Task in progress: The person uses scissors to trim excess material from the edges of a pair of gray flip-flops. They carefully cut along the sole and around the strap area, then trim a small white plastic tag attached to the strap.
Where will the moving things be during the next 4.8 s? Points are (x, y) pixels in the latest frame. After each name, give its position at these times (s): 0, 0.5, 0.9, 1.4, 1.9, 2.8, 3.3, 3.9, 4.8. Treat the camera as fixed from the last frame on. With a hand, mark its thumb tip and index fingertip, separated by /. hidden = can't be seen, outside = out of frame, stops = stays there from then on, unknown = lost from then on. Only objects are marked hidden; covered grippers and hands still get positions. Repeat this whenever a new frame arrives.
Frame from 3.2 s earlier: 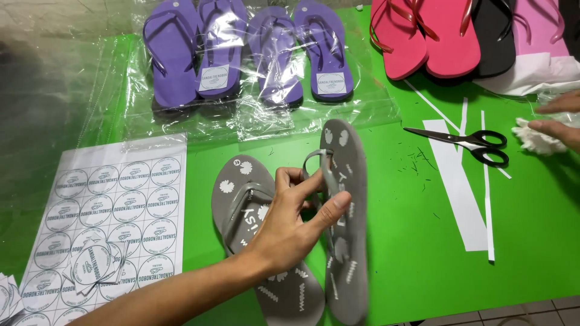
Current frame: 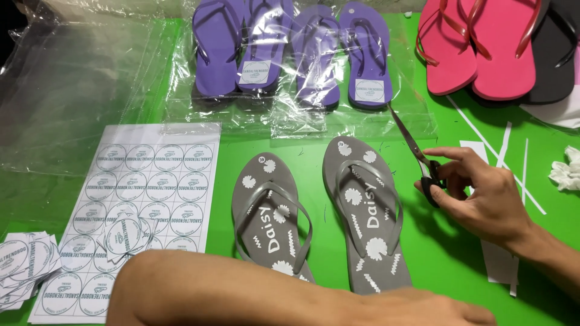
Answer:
gray Daisy flip-flop: (367, 220) (366, 227) (343, 217) (341, 209) (346, 204) (337, 208) (340, 195) (358, 191) (328, 174)
black-handled scissors: (421, 161) (433, 163) (437, 168) (433, 172) (435, 189) (427, 202) (427, 218) (483, 212) (466, 200)
left hand: outside (359, 188)/(348, 168) (328, 162)/(329, 157) (321, 158)/(321, 149) (343, 169)/(330, 122) (313, 180)/(310, 123) (326, 160)/(312, 117) (338, 163)/(344, 145) (356, 203)/(367, 183)
right hand: (428, 188)/(429, 153) (440, 190)/(435, 161) (435, 199)/(439, 165) (439, 196)/(429, 174) (430, 229)/(424, 189) (420, 245)/(427, 212) (412, 265)/(415, 213) (438, 235)/(461, 203) (419, 231)/(439, 196)

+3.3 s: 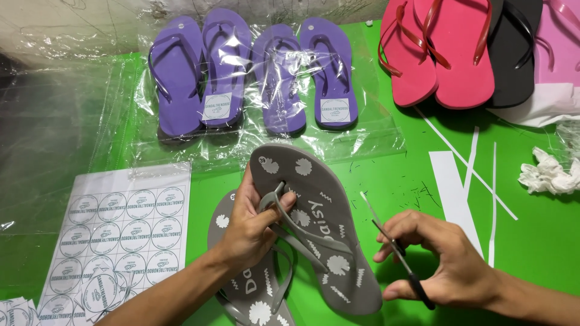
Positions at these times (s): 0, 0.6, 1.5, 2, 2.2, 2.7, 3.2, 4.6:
gray Daisy flip-flop: (314, 228) (334, 221) (302, 207) (270, 188) (265, 196) (255, 194) (253, 194) (249, 202)
black-handled scissors: (397, 251) (449, 242) (430, 234) (408, 231) (391, 236) (401, 233) (405, 229) (406, 234)
left hand: (292, 200)/(278, 154) (305, 202)/(312, 180) (326, 242)/(334, 221) (302, 215)/(301, 197) (312, 225)/(305, 198) (303, 220)/(299, 202) (300, 218)/(296, 203) (308, 224)/(300, 205)
right hand: (386, 300)/(386, 244) (410, 266)/(428, 233) (390, 265)/(405, 230) (395, 273)/(400, 221) (386, 282)/(398, 230) (397, 277)/(408, 221) (401, 257)/(410, 221) (401, 261)/(418, 227)

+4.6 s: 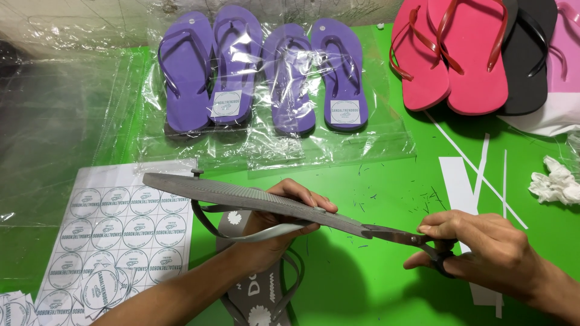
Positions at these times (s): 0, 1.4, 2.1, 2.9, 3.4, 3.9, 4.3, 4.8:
gray Daisy flip-flop: (258, 202) (257, 208) (256, 215) (257, 214) (259, 218) (260, 220) (261, 222) (261, 227)
left hand: (319, 226)/(312, 206) (314, 228)/(314, 211) (316, 234)/(318, 213) (317, 236)/(319, 213) (275, 211)/(320, 217) (293, 219)/(321, 217) (302, 231)/(324, 218) (292, 223)/(323, 219)
right hand: (410, 267)/(430, 233) (416, 267)/(437, 238) (417, 273)/(437, 242) (414, 285)/(435, 241) (415, 274)/(434, 241) (412, 278)/(437, 235) (413, 282)/(431, 243) (411, 273)/(430, 245)

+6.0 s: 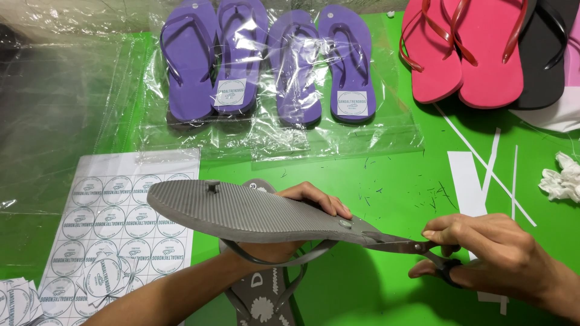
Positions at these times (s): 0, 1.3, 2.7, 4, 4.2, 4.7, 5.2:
gray Daisy flip-flop: (267, 215) (269, 216) (282, 199) (337, 209) (341, 205) (396, 218) (334, 217)
black-handled scissors: (419, 247) (418, 246) (380, 217) (429, 216) (428, 228) (477, 164) (408, 171)
left hand: (306, 221)/(330, 212) (305, 221)/(331, 213) (337, 235)/(332, 191) (301, 208)/(305, 189) (297, 206)/(303, 187) (316, 280)/(347, 168) (330, 235)/(334, 198)
right hand: (415, 277)/(440, 242) (416, 280)/(436, 242) (371, 239)/(387, 214) (429, 268)/(438, 219) (433, 256)/(435, 225) (470, 159)/(487, 152) (397, 187)/(425, 165)

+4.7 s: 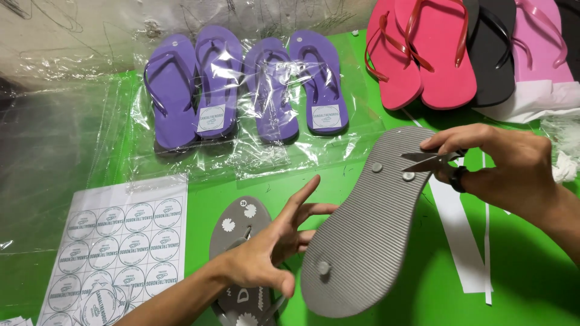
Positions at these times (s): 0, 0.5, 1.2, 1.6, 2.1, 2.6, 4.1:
gray Daisy flip-flop: (373, 220) (312, 225) (294, 216) (293, 221) (297, 221) stops
black-handled scissors: (439, 161) (372, 174) (402, 221) (403, 218) stops
left hand: (287, 284)/(319, 177) (308, 242)/(312, 207) (300, 236)/(310, 193) (301, 239)/(317, 208) (306, 244)/(316, 211) (308, 246)/(320, 210) (311, 244)/(321, 204)
right hand: (433, 157)/(444, 150) (365, 191)/(386, 167) (417, 224)/(417, 216) (418, 225)/(413, 205) (434, 228)/(417, 200) (419, 223)/(415, 203) (424, 226)/(420, 208)

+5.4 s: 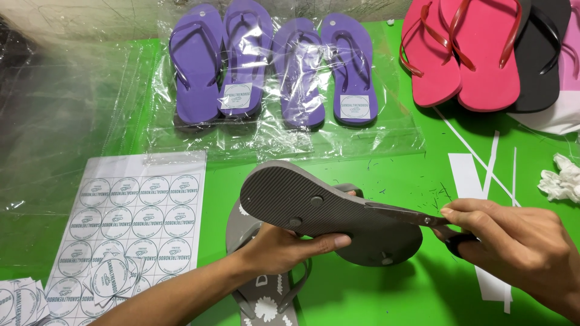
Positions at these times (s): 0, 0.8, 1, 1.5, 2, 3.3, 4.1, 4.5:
right hand: (454, 228)/(454, 217) (448, 226)/(454, 217) (449, 224)/(453, 215) (448, 223)/(453, 218) (448, 223)/(453, 213) (450, 226)/(446, 218) (453, 227)/(440, 210) (452, 226)/(437, 207)

